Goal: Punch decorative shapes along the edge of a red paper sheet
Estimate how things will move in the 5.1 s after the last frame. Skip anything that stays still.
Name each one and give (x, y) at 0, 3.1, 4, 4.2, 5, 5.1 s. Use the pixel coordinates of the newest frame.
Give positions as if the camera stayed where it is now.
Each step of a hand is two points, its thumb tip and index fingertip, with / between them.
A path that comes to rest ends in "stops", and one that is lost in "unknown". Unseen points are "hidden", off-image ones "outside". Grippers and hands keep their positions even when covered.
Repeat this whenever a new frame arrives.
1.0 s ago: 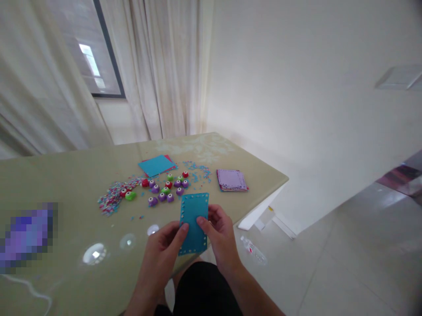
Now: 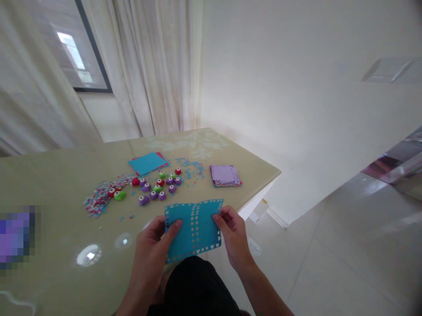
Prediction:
blue paper sheet with punched border: (194, 228) (242, 160) (227, 160) (226, 164) (234, 164) (234, 165)
stack of punched sheets with lilac top: (226, 176) (213, 174) (224, 175) (224, 177) (232, 172) (232, 172)
left hand: (182, 221)/(179, 216) (204, 176)/(204, 171) (214, 176)/(210, 165) (215, 179)/(212, 166) (219, 177)/(220, 172) (220, 178)/(220, 173)
right hand: (212, 213)/(215, 216) (244, 166)/(246, 161) (229, 175)/(228, 169) (226, 177)/(226, 171) (230, 178)/(230, 172) (230, 178)/(231, 172)

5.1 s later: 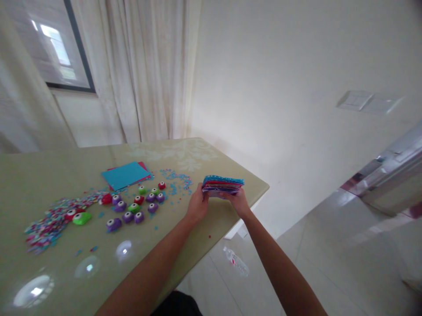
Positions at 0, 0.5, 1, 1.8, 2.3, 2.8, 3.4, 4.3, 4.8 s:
plain blue paper sheet: (125, 175) (125, 175) (125, 175) (125, 175) (125, 175) (125, 175) (125, 175) (123, 169) (115, 170)
left hand: (208, 194)/(209, 187) (204, 193)/(202, 187) (134, 210)/(120, 193) (143, 214)/(133, 196) (140, 215)/(132, 196) (135, 215)/(130, 197) (130, 197)/(129, 189) (116, 178)/(126, 170) (122, 182)/(128, 176)
right hand: (219, 194)/(220, 187) (224, 183)/(223, 189) (224, 181)/(229, 179) (128, 182)/(132, 174) (197, 179)/(203, 179) (213, 197)/(217, 198) (183, 190)/(186, 189) (144, 159)/(148, 170) (144, 157)/(143, 164)

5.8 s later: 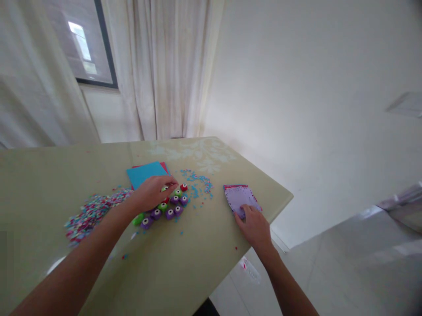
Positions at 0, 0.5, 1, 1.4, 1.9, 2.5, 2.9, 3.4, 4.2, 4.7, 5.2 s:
plain blue paper sheet: (146, 173) (146, 173) (146, 173) (146, 173) (146, 173) (156, 189) (157, 205) (173, 190) (175, 168) (146, 173) (143, 172)
red paper sheet: hidden hidden hidden hidden hidden (142, 170) (142, 170) (148, 175) (117, 153) (84, 182) (118, 189)
left hand: (177, 186)/(177, 189) (185, 209)/(188, 208) (186, 222)/(188, 224) (177, 215)/(179, 217) (141, 189)/(143, 189) (157, 213)/(158, 215) (134, 223)/(134, 226) (142, 187)/(143, 184) (97, 167)/(99, 168) (74, 208)/(66, 212) (102, 209)/(100, 215)
right hand: (237, 212)/(241, 210) (259, 199)/(256, 199) (261, 196)/(255, 199) (236, 204)/(235, 206) (170, 177)/(169, 179) (157, 200)/(157, 186) (151, 213)/(154, 198) (170, 192)/(174, 185) (172, 166)/(179, 161) (143, 183)/(156, 165) (138, 180)/(139, 183)

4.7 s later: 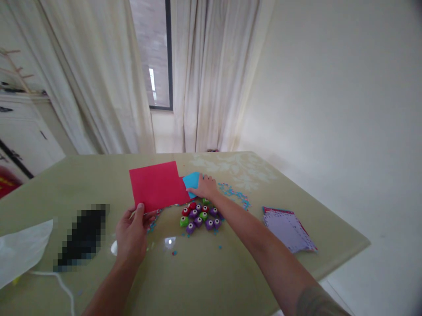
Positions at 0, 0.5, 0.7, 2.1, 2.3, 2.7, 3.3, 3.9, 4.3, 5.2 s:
red paper sheet: (158, 185) (179, 195) (186, 215) (167, 195) (168, 194) (174, 205) (173, 203) (162, 200) (167, 190) (171, 207)
left hand: (147, 202)/(142, 205) (166, 208)/(161, 212) (181, 215)/(178, 220) (172, 215)/(167, 221) (168, 213)/(165, 215) (173, 215)/(156, 202) (164, 209)/(152, 200) (166, 212)/(159, 211) (168, 209)/(164, 211) (181, 218)/(177, 219)
right hand: (187, 190)/(198, 175) (189, 189)/(188, 191) (196, 205)/(193, 204) (190, 223)/(192, 215) (197, 211)/(194, 221) (192, 220)/(194, 225) (191, 221)/(193, 216) (191, 220)/(191, 212) (191, 220)/(191, 212) (188, 230)/(187, 222)

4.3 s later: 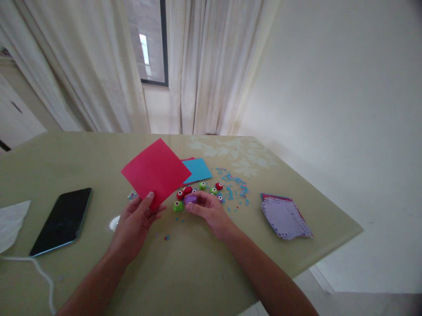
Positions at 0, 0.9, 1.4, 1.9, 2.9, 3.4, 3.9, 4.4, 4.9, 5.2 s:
red paper sheet: (157, 173) (163, 193) (164, 194) (166, 198) (161, 197) (159, 199) (159, 195) (154, 179) (146, 182) (144, 189)
purple craft punch: (191, 201) (186, 209) (185, 211) (188, 207) (184, 210) (183, 211) (220, 181) (232, 188) stops
red craft punch: (219, 186) (219, 186) (219, 186) (219, 186) (219, 186) (219, 186) (219, 186) (219, 186) (212, 190) (210, 191)
left hand: (160, 194)/(156, 196) (174, 204)/(171, 204) (173, 204)/(172, 205) (179, 206)/(175, 209) (176, 204)/(175, 205) (174, 203)/(172, 206) (172, 203)/(168, 202) (166, 201)/(162, 206) (160, 198)/(155, 207) (162, 199)/(159, 199)
right hand: (185, 206)/(186, 198) (181, 217)/(181, 208) (181, 218)/(181, 208) (184, 210)/(183, 204) (179, 215)/(181, 207) (178, 219)/(181, 205) (217, 185)/(217, 178) (231, 189)/(229, 188) (213, 194)/(209, 191) (208, 193)/(209, 189)

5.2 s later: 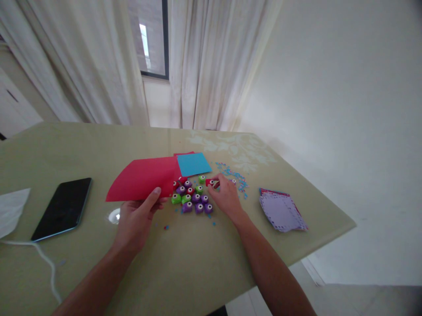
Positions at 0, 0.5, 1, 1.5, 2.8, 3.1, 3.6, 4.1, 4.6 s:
red paper sheet: (145, 179) (157, 185) (162, 183) (165, 188) (161, 184) (156, 190) (162, 181) (158, 182) (163, 184)
red craft punch: (210, 183) (187, 196) (189, 196) (188, 198) (203, 182) (224, 180) stops
green craft punch: (202, 179) (202, 179) (202, 179) (202, 179) (202, 179) (202, 179) (197, 186) (191, 194) (188, 199)
left hand: (163, 189)/(159, 190) (171, 195)/(168, 193) (176, 197)/(173, 202) (180, 199)/(177, 204) (175, 196)/(173, 197) (176, 196)/(175, 196) (175, 194)/(169, 207) (171, 195)/(168, 207) (176, 198)/(172, 209)
right hand: (208, 186)/(209, 182) (185, 206)/(189, 192) (185, 204)/(187, 192) (186, 201)/(187, 194) (201, 187)/(202, 178) (224, 183)/(221, 179) (208, 186)/(200, 180) (189, 200)/(192, 190) (180, 211)/(185, 196)

